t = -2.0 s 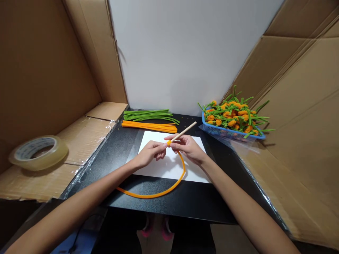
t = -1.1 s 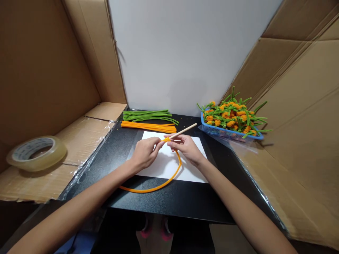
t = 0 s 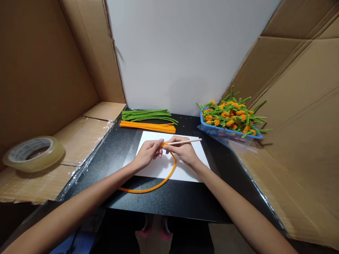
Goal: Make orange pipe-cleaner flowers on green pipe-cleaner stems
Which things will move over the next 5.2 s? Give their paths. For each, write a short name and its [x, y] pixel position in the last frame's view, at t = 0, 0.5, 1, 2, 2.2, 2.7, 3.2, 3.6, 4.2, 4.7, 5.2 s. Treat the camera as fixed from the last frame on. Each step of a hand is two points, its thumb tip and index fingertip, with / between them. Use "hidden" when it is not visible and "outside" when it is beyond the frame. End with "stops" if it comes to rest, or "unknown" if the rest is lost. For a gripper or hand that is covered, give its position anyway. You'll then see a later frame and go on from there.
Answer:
orange pipe cleaner: [158, 186] [159, 182] [158, 178] [154, 173] [155, 172] [155, 169] [159, 176] [159, 176] [158, 176] [182, 185] [190, 185]
thin wooden stick: [182, 142] [181, 138] [176, 135] [175, 136] [178, 136] [177, 136] [177, 136] [176, 137] [176, 138] [176, 136] [178, 141]
left hand: [165, 140]/[163, 154] [165, 146]/[162, 139] [159, 139]/[157, 143] [160, 140]/[157, 140] [159, 139]/[157, 142] [165, 147]/[161, 143] [163, 140]/[159, 151] [167, 147]/[164, 141] [166, 142]/[161, 150] stops
right hand: [163, 148]/[166, 148] [166, 139]/[167, 143] [165, 143]/[164, 139] [165, 142]/[164, 140] [166, 144]/[163, 135] [166, 139]/[167, 145] [168, 146]/[164, 138] [166, 142]/[166, 143] [166, 147]/[164, 139] [166, 146]/[163, 140] [167, 147]/[165, 144]

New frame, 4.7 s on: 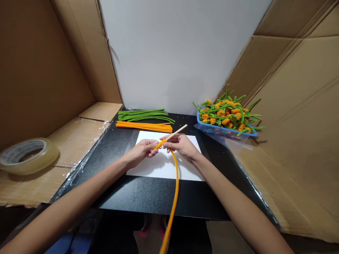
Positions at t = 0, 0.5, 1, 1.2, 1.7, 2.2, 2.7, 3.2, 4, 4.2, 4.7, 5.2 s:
orange pipe cleaner: [177, 183] [185, 184] [186, 187] [186, 190] [205, 175] [158, 139] [160, 143] [162, 145] [170, 152] [163, 142] [162, 140] [162, 138]
thin wooden stick: [172, 135] [174, 140] [171, 141] [169, 139] [171, 162] [164, 133] [162, 137] [164, 140] [171, 160] [164, 135] stops
left hand: [162, 142]/[161, 150] [161, 141]/[159, 150] [163, 142]/[155, 152] [161, 140]/[153, 151] [164, 159]/[154, 161] [155, 134]/[150, 146] [156, 140]/[151, 147] [156, 142]/[150, 148] [162, 153]/[154, 159] [155, 138]/[150, 147] stops
right hand: [162, 146]/[159, 140] [162, 147]/[161, 143] [157, 148]/[159, 145] [158, 149]/[159, 144] [164, 154]/[168, 158] [159, 144]/[160, 150] [161, 148]/[164, 156] [163, 149]/[165, 156] [170, 142]/[176, 150] [165, 149]/[169, 157] stops

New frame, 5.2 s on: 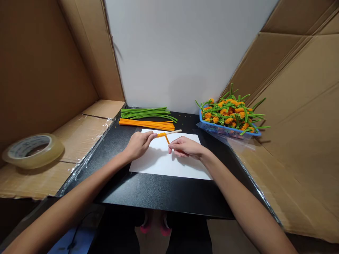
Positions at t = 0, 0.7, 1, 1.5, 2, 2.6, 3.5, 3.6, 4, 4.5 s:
orange pipe cleaner: [165, 135] [168, 150] [164, 136] [166, 147] [166, 143] [162, 136] [163, 143] [163, 142] [162, 143] [161, 145]
thin wooden stick: [166, 133] [175, 152] [167, 135] [169, 147] [173, 141] [165, 135] [167, 143] [167, 143] [165, 143] [163, 145]
left hand: [156, 135]/[151, 144] [162, 148]/[153, 155] [157, 138]/[151, 144] [160, 147]/[153, 150] [161, 139]/[151, 150] [155, 139]/[149, 140] [158, 143]/[151, 145] [158, 142]/[150, 145] [156, 144]/[150, 145] [159, 148]/[154, 145]
right hand: [167, 145]/[171, 153] [172, 145]/[177, 151] [167, 143]/[169, 149] [170, 145]/[177, 152] [172, 141]/[173, 145] [169, 138]/[164, 137] [167, 145]/[168, 144] [166, 144]/[168, 144] [165, 145]/[168, 146] [163, 146]/[166, 147]

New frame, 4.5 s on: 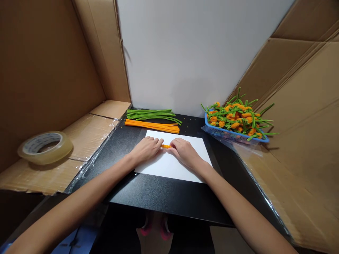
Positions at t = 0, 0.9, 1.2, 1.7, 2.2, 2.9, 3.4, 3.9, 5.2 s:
thin wooden stick: [168, 147] [151, 149] [173, 142] [176, 146] [176, 150] [174, 150] [175, 150] [176, 143] [176, 140]
left hand: [165, 150]/[159, 146] [177, 152]/[169, 137] [170, 148]/[168, 132] [160, 144]/[159, 145] [160, 150]/[159, 153] [159, 151]/[159, 156] [161, 150]/[160, 155] [166, 149]/[168, 142] [162, 143]/[159, 144]
right hand: [168, 148]/[171, 150] [163, 154]/[164, 157] [169, 146]/[170, 147] [172, 147]/[177, 150] [171, 152]/[174, 153] [166, 154]/[171, 156] [166, 154]/[171, 157] [169, 146]/[171, 150] [181, 141]/[185, 149]

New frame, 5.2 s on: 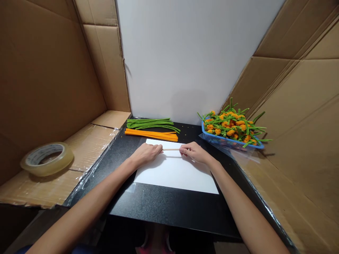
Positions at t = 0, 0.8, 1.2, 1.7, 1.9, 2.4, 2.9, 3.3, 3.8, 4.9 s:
orange pipe cleaner: hidden [150, 141] [150, 139] [151, 141] [152, 140] [152, 142] [154, 142] [160, 146] [161, 148] [164, 151]
thin wooden stick: [172, 150] [194, 138] stops
green pipe cleaner: [158, 126] [158, 126] [155, 125] [191, 108] [190, 138] [191, 144] [183, 130] [205, 160] [205, 161] [204, 166]
left hand: [161, 152]/[159, 153] [149, 142]/[149, 141] [148, 141]/[148, 141] [150, 142]/[149, 142] [151, 142]/[150, 143] [151, 143]/[150, 143] [153, 143]/[153, 144] [159, 148]/[159, 147] [160, 150]/[160, 149] [161, 153]/[160, 154]
right hand: [179, 149]/[183, 157] [200, 141]/[200, 141] [179, 131]/[179, 133] [226, 104]/[226, 104] [223, 115]/[224, 115] [181, 131]/[180, 132] [187, 132]/[183, 133] [174, 148]/[170, 147] [175, 150]/[171, 151] [172, 153]/[170, 154]

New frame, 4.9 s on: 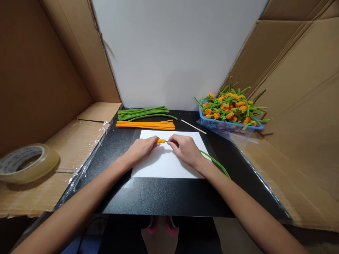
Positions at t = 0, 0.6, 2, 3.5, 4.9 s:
orange pipe cleaner: [160, 141] [162, 143] [162, 143] [158, 137] [145, 137]
green pipe cleaner: [204, 153] [176, 144] [176, 145] [169, 145] [151, 143]
left hand: [158, 144]/[157, 145] [156, 146]/[156, 147] [157, 146]/[157, 147] [153, 131]/[150, 132] [141, 124]/[138, 129]
right hand: [169, 143]/[168, 144] [170, 143]/[167, 144] [168, 143]/[164, 144] [167, 144]/[166, 146] [162, 150]/[157, 151]

